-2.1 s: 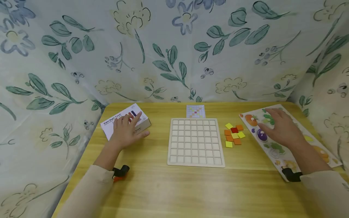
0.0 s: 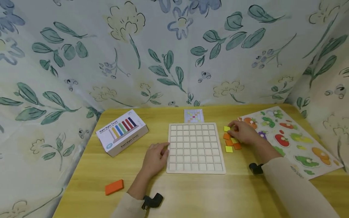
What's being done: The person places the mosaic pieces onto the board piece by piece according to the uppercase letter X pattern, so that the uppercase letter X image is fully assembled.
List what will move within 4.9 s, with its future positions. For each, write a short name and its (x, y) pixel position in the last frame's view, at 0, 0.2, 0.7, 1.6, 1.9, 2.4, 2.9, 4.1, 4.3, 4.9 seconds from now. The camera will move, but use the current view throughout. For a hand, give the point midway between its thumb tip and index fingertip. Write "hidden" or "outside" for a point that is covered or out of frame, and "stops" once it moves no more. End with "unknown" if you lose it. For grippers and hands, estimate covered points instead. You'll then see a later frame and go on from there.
yellow square mosaic tile: (227, 128) (226, 128) (224, 126) (181, 132) stops
orange square mosaic tile: (227, 136) (227, 136) (227, 136) (227, 136) (227, 136) (227, 136) hidden (224, 135) (224, 135) (214, 132)
right hand: (231, 129) (231, 129) (228, 128) (185, 133) (183, 133) (184, 133) (201, 131) (229, 135) (228, 136) (218, 134)

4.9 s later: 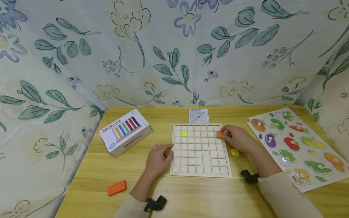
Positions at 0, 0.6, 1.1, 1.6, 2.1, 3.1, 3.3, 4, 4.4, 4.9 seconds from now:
orange square mosaic tile: (220, 134) (211, 134) stops
yellow square mosaic tile: (235, 152) (235, 152) (235, 152) (235, 152) (235, 153) (228, 147) (223, 146) (194, 143) (192, 140) (191, 139)
right hand: (225, 135) (216, 134) (222, 133) (235, 148) (241, 156) (233, 151) (228, 149) (200, 145) (197, 142) (196, 142)

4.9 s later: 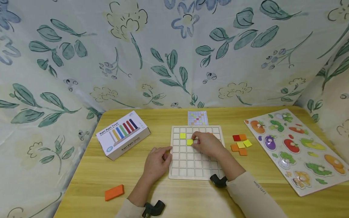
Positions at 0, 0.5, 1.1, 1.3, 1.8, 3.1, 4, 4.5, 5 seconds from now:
orange square mosaic tile: (243, 137) (243, 137) (243, 137) (243, 137) hidden (243, 138) (214, 139) (204, 143) (203, 143)
right hand: (195, 144) (195, 143) (197, 143) (201, 141) (229, 135) (248, 139) (218, 140) (208, 145) (208, 143)

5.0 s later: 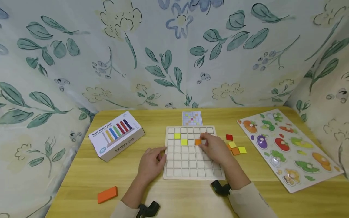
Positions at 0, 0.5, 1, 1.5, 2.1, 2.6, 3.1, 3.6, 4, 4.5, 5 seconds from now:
red square mosaic tile: (229, 137) (229, 137) (230, 137) (230, 136) (217, 134) (197, 143) (192, 149) stops
right hand: (202, 143) (224, 136) (236, 138) (236, 138) (223, 135) (203, 145) (197, 150) (197, 151) (211, 143) (236, 143) (237, 142)

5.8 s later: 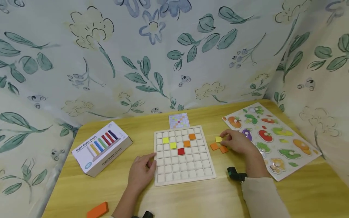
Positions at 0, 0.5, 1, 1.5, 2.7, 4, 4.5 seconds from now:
orange square mosaic tile: (214, 147) (214, 147) (214, 147) (214, 147) (212, 145) (180, 155) (175, 159)
right hand: (223, 140) (223, 140) (219, 140) (219, 140) (217, 147) (185, 159) (179, 161)

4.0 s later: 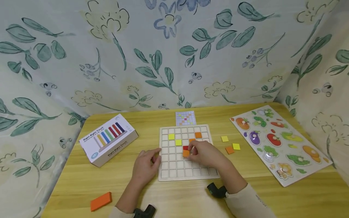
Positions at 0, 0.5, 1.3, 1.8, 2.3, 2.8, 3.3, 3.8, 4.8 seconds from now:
pale yellow square mosaic tile: (225, 139) (225, 139) (225, 139) (225, 139) (225, 138) (217, 140) (200, 151) (194, 155) (195, 156)
orange square mosaic tile: (186, 153) (180, 156) stops
right hand: (191, 157) (185, 159) (197, 150) (229, 139) (230, 140) (221, 141) (206, 153) (200, 157) (200, 157)

